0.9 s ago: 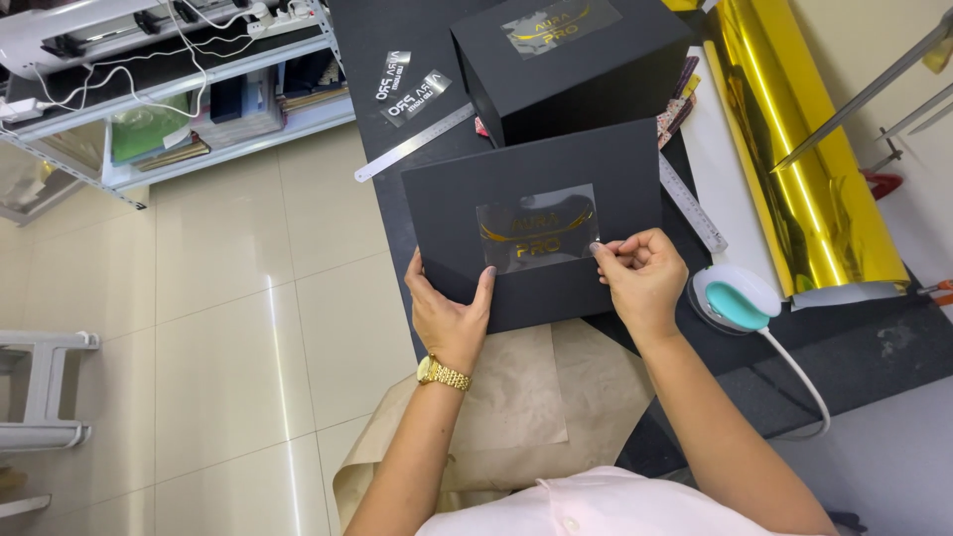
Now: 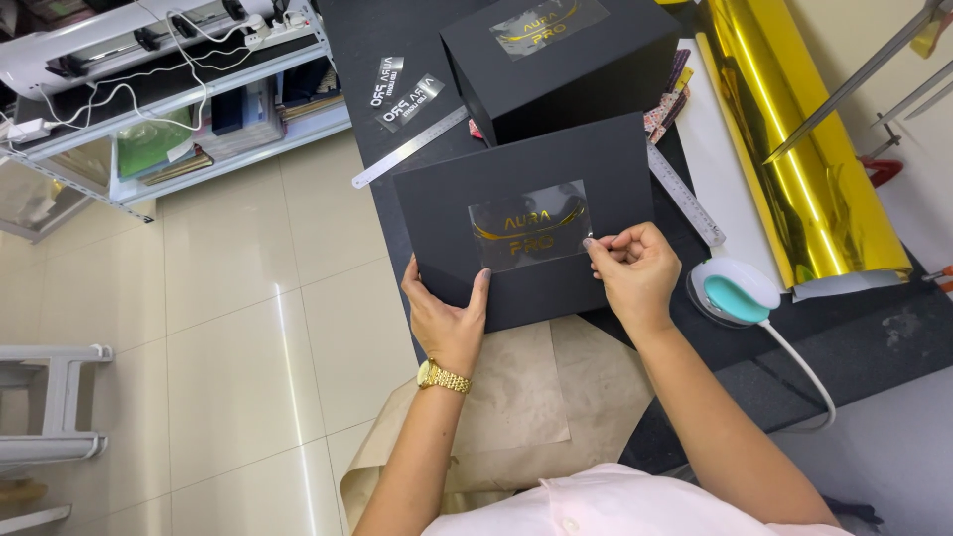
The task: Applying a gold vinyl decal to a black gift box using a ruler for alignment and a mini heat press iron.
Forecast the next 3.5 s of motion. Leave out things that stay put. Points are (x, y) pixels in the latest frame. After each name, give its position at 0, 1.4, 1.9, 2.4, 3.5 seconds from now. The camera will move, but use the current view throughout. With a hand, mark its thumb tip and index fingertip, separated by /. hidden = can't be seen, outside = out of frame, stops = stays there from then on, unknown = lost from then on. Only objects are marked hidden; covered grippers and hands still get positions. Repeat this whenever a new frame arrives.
right hand: (589, 245)/(610, 247) (586, 245)/(609, 247) (587, 244)/(608, 246) (588, 244)/(609, 247) (588, 239)/(650, 201)

